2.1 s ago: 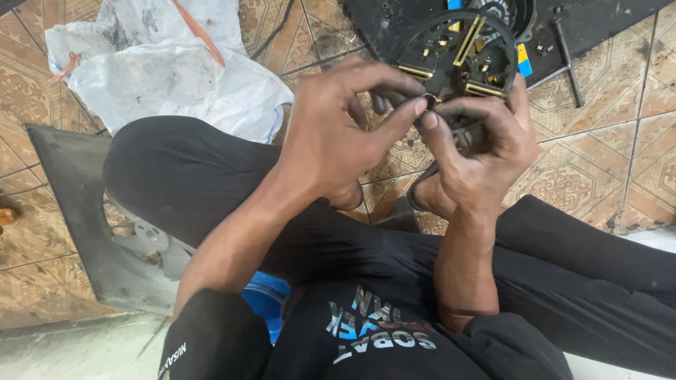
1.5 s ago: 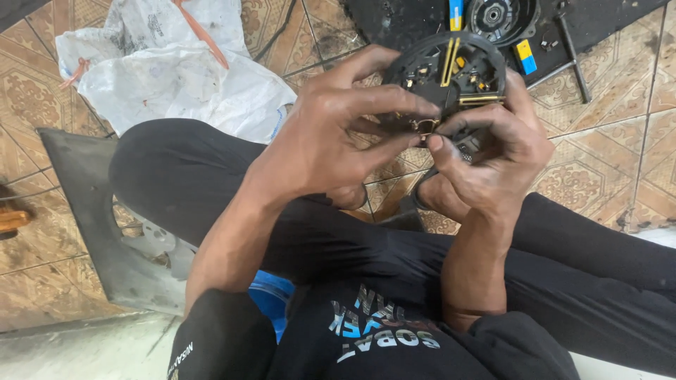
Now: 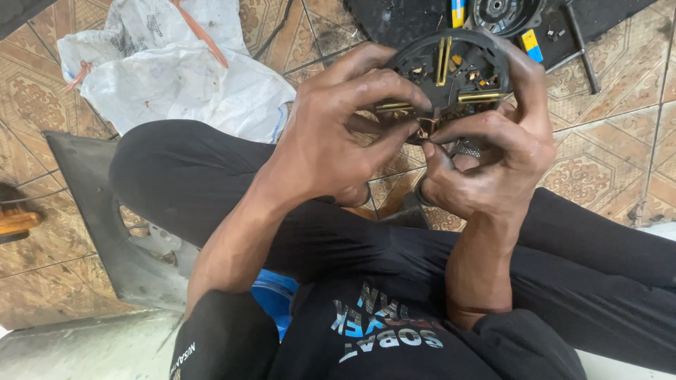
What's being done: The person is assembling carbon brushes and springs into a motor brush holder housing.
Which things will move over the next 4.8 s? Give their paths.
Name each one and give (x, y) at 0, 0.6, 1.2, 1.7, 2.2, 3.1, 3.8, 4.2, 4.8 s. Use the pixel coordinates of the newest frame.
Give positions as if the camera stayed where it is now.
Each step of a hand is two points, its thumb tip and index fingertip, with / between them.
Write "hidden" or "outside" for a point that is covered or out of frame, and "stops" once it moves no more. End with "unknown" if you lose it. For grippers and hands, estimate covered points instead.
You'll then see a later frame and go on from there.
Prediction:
right hand: (421, 154)/(437, 134) (419, 156)/(430, 134) (415, 154)/(428, 132) (414, 149)/(427, 130) (415, 154)/(425, 134) (427, 141)/(447, 128) (426, 141)/(444, 128) (427, 141)/(448, 128) (447, 141)/(455, 125)

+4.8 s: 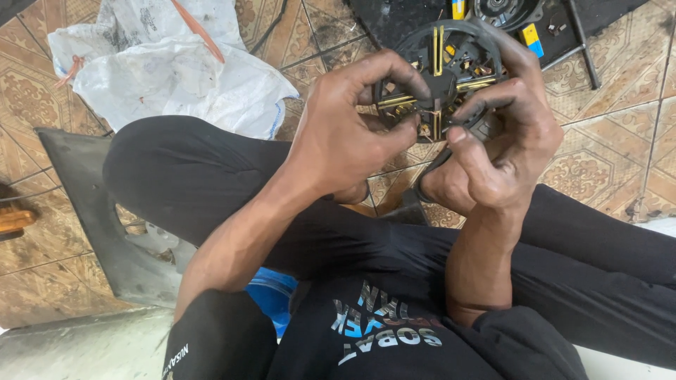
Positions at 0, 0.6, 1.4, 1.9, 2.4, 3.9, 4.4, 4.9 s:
right hand: (450, 138)/(459, 121) (446, 147)/(455, 126) (445, 148)/(456, 125) (444, 146)/(454, 125) (443, 147)/(455, 126) (443, 146)/(456, 125) (433, 150)/(447, 129) (431, 146)/(449, 125)

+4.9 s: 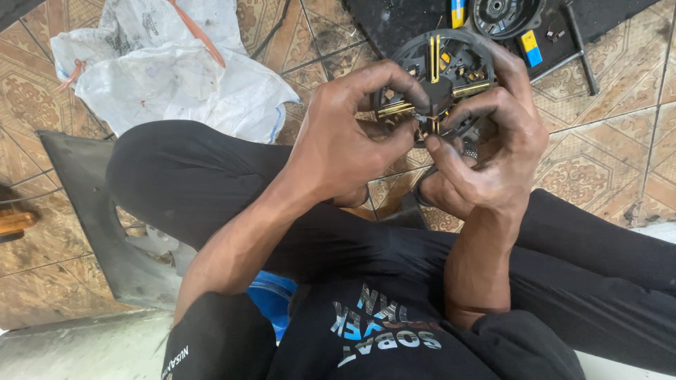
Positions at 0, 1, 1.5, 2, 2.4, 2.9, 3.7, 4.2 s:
round black brush holder with brass channels: (434, 92) (434, 93) (432, 87) (427, 80) (429, 79) (423, 64) (421, 64) (428, 62)
left hand: (411, 130)/(420, 105) (409, 133)/(421, 106) (405, 130)/(418, 100) (402, 126)/(409, 95) (407, 125)/(412, 93) (410, 116)/(412, 81) (404, 110)/(413, 78) (408, 112)/(416, 75)
right hand: (431, 148)/(449, 127) (427, 146)/(450, 126) (411, 146)/(429, 127) (415, 142)/(424, 128) (412, 134)/(425, 121) (435, 110)/(445, 102) (409, 121)/(421, 112) (416, 121)/(437, 114)

